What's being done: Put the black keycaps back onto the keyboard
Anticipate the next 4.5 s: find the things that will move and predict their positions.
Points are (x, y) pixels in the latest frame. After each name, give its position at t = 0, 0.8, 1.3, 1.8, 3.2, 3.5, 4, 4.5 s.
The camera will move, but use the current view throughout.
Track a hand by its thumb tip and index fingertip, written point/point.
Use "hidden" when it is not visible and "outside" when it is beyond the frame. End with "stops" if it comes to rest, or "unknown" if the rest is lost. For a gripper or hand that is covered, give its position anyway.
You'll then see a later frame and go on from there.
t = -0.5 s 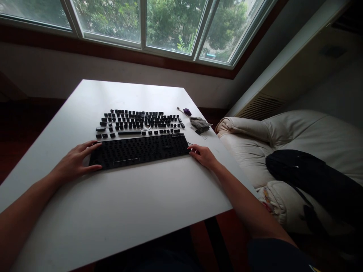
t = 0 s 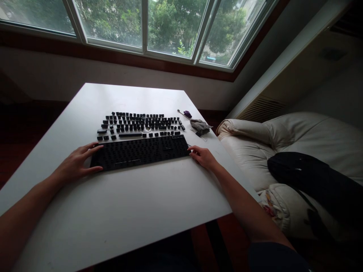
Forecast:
right hand: (191, 154)/(188, 152) (191, 153)/(189, 149) (190, 152)/(188, 148) (191, 152)/(187, 149) (195, 152)/(189, 148) (195, 152)/(190, 150) (195, 152)/(191, 152) (184, 135)/(181, 133)

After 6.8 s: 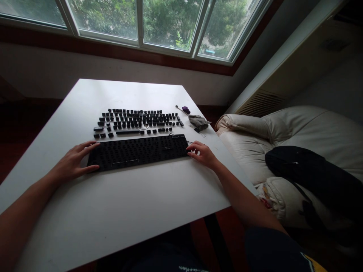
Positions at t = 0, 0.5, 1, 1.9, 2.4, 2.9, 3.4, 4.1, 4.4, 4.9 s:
right hand: (189, 153)/(187, 150) (188, 154)/(184, 151) (188, 154)/(184, 152) (189, 153)/(185, 150) (189, 153)/(186, 150) (188, 153)/(186, 150) (189, 153)/(186, 151) (188, 154)/(186, 150) (193, 148)/(191, 146) (194, 147)/(192, 145)

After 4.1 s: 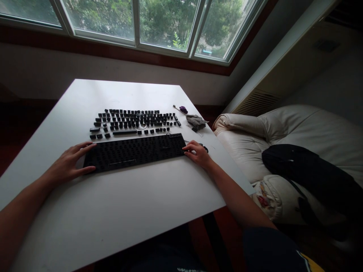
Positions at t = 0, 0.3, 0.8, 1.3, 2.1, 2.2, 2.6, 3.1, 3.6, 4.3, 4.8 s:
long black keycap: (184, 150) (188, 145) (188, 144) (190, 143) (185, 147) (185, 149) (186, 151) (184, 159) stops
right hand: (185, 153)/(183, 150) (190, 148)/(188, 145) (191, 147)/(190, 145) (192, 145)/(191, 144) (188, 150)/(187, 149) (188, 151)/(187, 149) (187, 155)/(187, 153) (189, 151)/(187, 147) (187, 151)/(184, 149) (187, 153)/(183, 150) (187, 154)/(185, 152)

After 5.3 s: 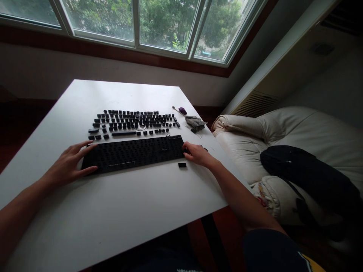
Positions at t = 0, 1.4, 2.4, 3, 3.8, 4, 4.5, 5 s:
left hand: (97, 164)/(100, 144) (174, 160)/(181, 152) (174, 160)/(181, 152) (174, 160)/(181, 152) (174, 160)/(178, 146) stops
right hand: (186, 154)/(184, 151) (183, 151)/(187, 152) (183, 150)/(187, 152) (189, 144)/(191, 147) (185, 167)/(185, 161) (183, 166)/(182, 163) (185, 161)/(182, 158) (184, 163)/(181, 160)

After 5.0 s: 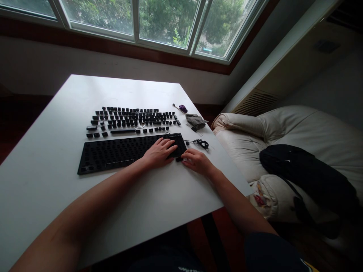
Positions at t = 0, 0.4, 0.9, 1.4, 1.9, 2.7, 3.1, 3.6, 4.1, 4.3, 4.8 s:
long black keycap: (179, 159) (181, 159) (182, 158) (182, 160) (184, 151) (184, 151) (186, 150) (186, 150) (187, 150) (186, 150) (183, 151)
left hand: (174, 158)/(178, 147) (174, 158)/(178, 147) (174, 158)/(178, 147) (174, 158)/(178, 147) (174, 157)/(178, 140) stops
right hand: (184, 161)/(181, 159) (184, 161)/(182, 160) (185, 158)/(182, 156) (184, 161)/(180, 157) (186, 153)/(182, 149) (187, 153)/(183, 149) (189, 152)/(186, 148) (189, 152)/(186, 148) (190, 150)/(187, 147) (189, 150)/(186, 147) (185, 153)/(182, 150)

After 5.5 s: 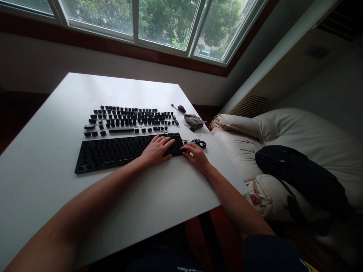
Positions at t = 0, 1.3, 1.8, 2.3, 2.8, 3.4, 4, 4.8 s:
left hand: (172, 155)/(175, 140) (172, 155)/(175, 140) (171, 156)/(175, 141) (154, 144)/(158, 135) (148, 146)/(152, 135) (147, 146)/(148, 136) (147, 146)/(148, 136) (164, 154)/(168, 136)

